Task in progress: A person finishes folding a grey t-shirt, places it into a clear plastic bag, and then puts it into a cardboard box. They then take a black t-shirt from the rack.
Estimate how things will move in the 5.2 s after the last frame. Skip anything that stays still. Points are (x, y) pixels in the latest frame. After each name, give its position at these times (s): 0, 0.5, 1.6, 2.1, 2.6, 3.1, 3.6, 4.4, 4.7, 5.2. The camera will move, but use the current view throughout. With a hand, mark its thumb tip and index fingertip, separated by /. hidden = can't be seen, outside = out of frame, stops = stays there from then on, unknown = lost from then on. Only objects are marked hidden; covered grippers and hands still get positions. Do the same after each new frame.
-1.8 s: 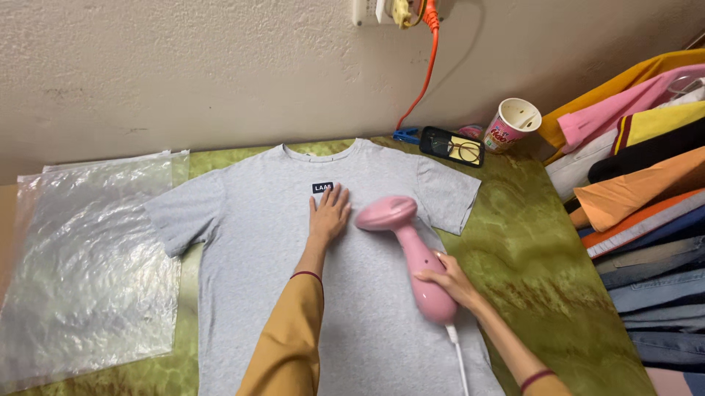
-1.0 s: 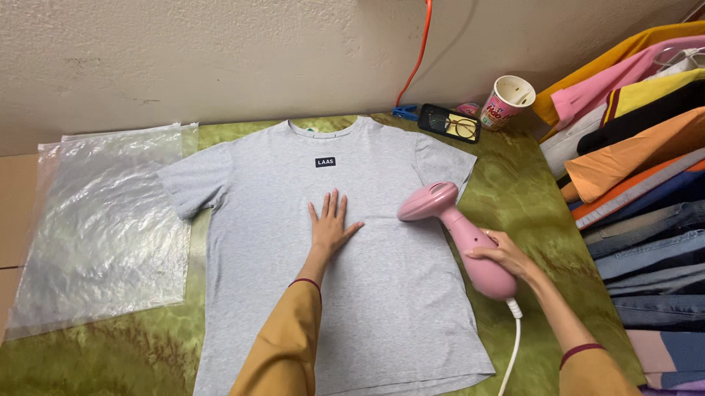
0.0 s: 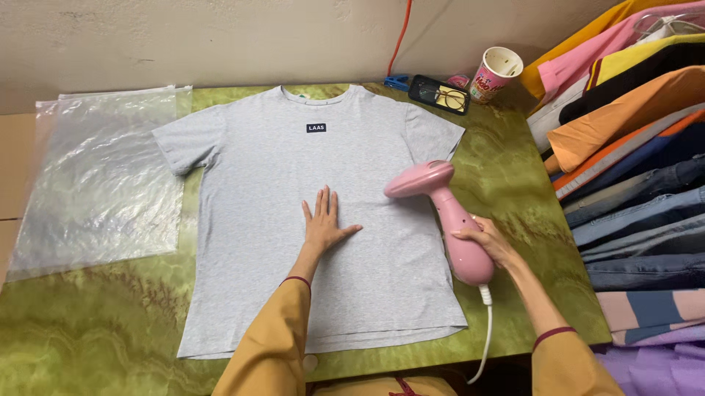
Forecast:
pink handheld garment steamer: (453, 216) (432, 229) (416, 271) (427, 299) (437, 317) (442, 331) (448, 270) (482, 287) (497, 303) (524, 343)
left hand: (362, 228)/(335, 194) (361, 243)/(333, 203) (326, 242)/(328, 223) (325, 246)/(328, 229) (334, 264)/(324, 242) (342, 274)/(333, 250) (360, 267)/(350, 244) (379, 299)/(353, 253) (407, 292)/(380, 250) (414, 318)/(395, 262)
right hand: (457, 234)/(452, 224) (437, 252)/(432, 239) (420, 299)/(416, 283) (433, 328)/(428, 310) (451, 351)/(440, 324) (456, 364)/(441, 335) (445, 298)/(441, 281) (486, 316)/(476, 295) (506, 326)/(494, 302) (534, 374)/(518, 348)

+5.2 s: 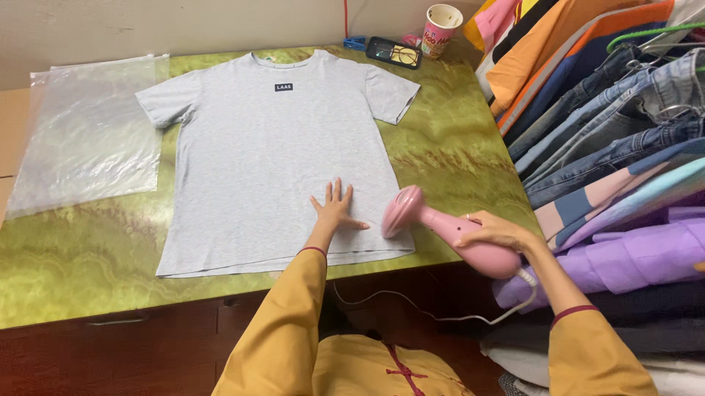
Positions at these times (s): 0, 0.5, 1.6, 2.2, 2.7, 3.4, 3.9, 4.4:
pink handheld garment steamer: (452, 228) (471, 241) (443, 225) (440, 143) (421, 107) (411, 112) (416, 102) (408, 88)
left hand: (368, 231)/(351, 187) (368, 234)/(351, 189) (335, 222)/(315, 197) (429, 133)/(430, 149) (430, 100)/(424, 112) (383, 123)/(364, 101) (382, 111)/(369, 99) (385, 113)/(364, 90)
right hand: (458, 247)/(450, 236) (480, 257)/(470, 246) (445, 244)/(440, 228) (436, 152)/(449, 146) (406, 142)/(437, 103) (401, 150)/(421, 113) (406, 139)/(427, 104) (401, 126)/(418, 90)

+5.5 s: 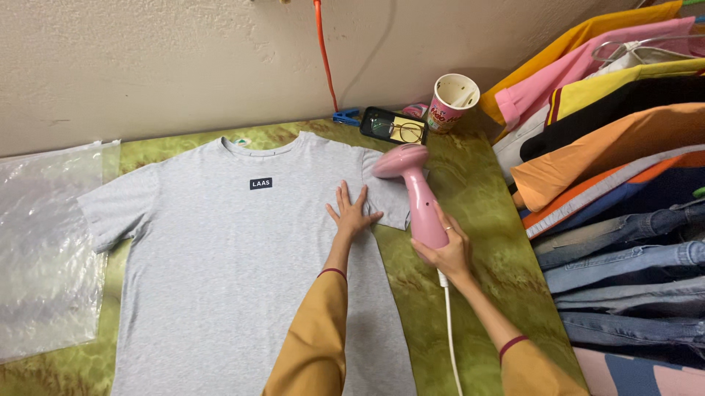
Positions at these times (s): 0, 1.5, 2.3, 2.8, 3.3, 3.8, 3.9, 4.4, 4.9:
pink handheld garment steamer: (421, 200) (426, 208) (423, 213) (455, 223) (454, 230) (434, 200) (431, 201) (466, 206) (412, 174)
left hand: (384, 215)/(365, 187) (382, 224)/(360, 185) (361, 207)/(355, 196) (360, 208)/(355, 197) (361, 208)/(355, 198) (382, 222)/(364, 189) (383, 225)/(363, 188) stops
right hand: (413, 245)/(436, 203) (432, 258)/(440, 211) (432, 264)/(437, 215) (467, 271)/(469, 217) (472, 276)/(466, 225) (437, 242)/(447, 197) (438, 250)/(444, 202) (478, 254)/(484, 207) (411, 219)/(426, 178)

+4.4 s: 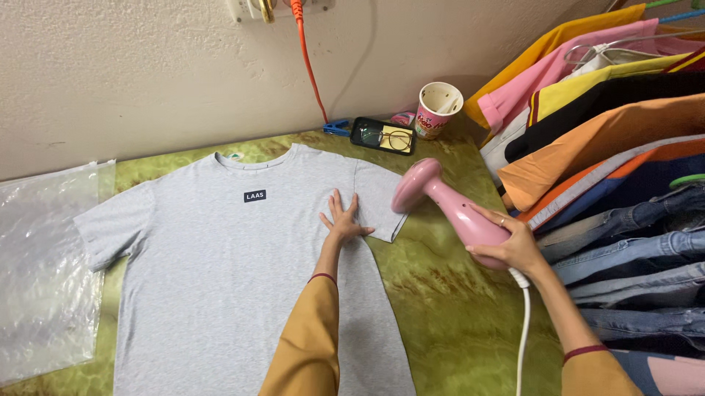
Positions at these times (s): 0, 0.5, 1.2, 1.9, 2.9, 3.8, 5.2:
pink handheld garment steamer: (454, 207) (401, 178) (395, 172) (455, 210) (450, 220) (473, 256) outside
left hand: (375, 234)/(356, 195) (376, 233)/(357, 195) (378, 235)/(356, 196) (374, 229)/(355, 195) (379, 230)/(352, 193) (362, 224)/(354, 211) outside
right hand: (468, 253)/(471, 206) (402, 222)/(414, 181) (387, 217)/(405, 180) (453, 257)/(470, 215) (460, 270)/(468, 224) (481, 301)/(496, 257) outside

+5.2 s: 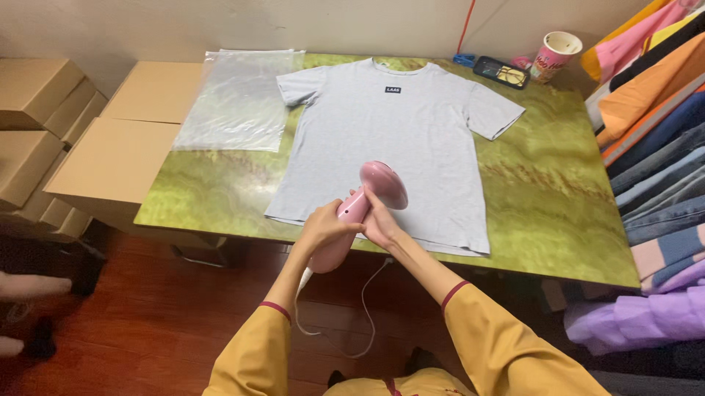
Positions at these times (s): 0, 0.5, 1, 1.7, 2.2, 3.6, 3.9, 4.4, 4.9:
pink handheld garment steamer: (352, 211) (325, 238) (359, 208) (362, 177) (367, 140) (350, 88) (351, 91) (355, 76) (355, 67)
left hand: (369, 231)/(346, 217) (334, 260)/(320, 241) (379, 222)/(354, 214) (379, 188)/(354, 186) (383, 149)/(360, 150) (365, 93)/(342, 99) (363, 96)/(342, 102) (367, 83)/(348, 86) (366, 73)/(348, 76)
right hand: (367, 185)/(353, 190) (412, 215)/(418, 200) (414, 229)/(422, 210) (420, 208)/(425, 190) (421, 178)/(424, 161) (414, 144)/(417, 130) (412, 135)/(417, 121) (413, 130)/(417, 115) (413, 129)/(417, 114)

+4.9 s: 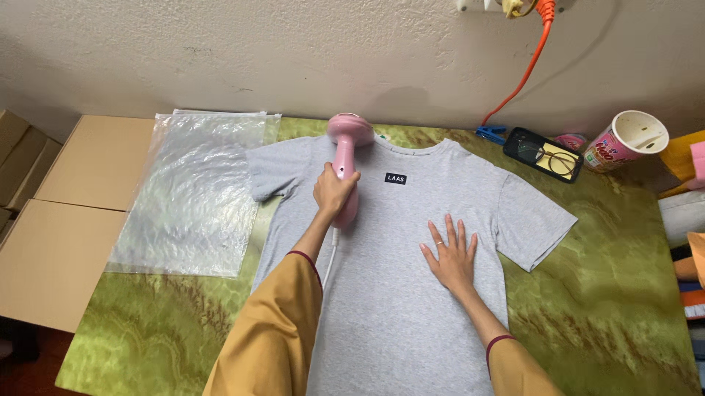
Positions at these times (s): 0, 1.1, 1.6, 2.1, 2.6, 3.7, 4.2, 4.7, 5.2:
pink handheld garment steamer: (344, 163) (304, 211) (344, 206) (316, 259) (327, 300) (308, 356) (304, 394) outside outside
left hand: (359, 175)/(335, 171) (322, 224)/(295, 218) (360, 223)/(335, 213) (334, 279)/(308, 265) (342, 323)/(319, 302) (323, 383)/(300, 351) outside/(300, 389) outside outside
right hand: (423, 247)/(430, 224) (423, 248)/(431, 226) (426, 267)/(433, 246) (437, 289)/(436, 275) (437, 314)/(437, 296) (453, 336)/(461, 311) (451, 338)/(461, 312) (429, 376)/(442, 346) (421, 384)/(435, 353)

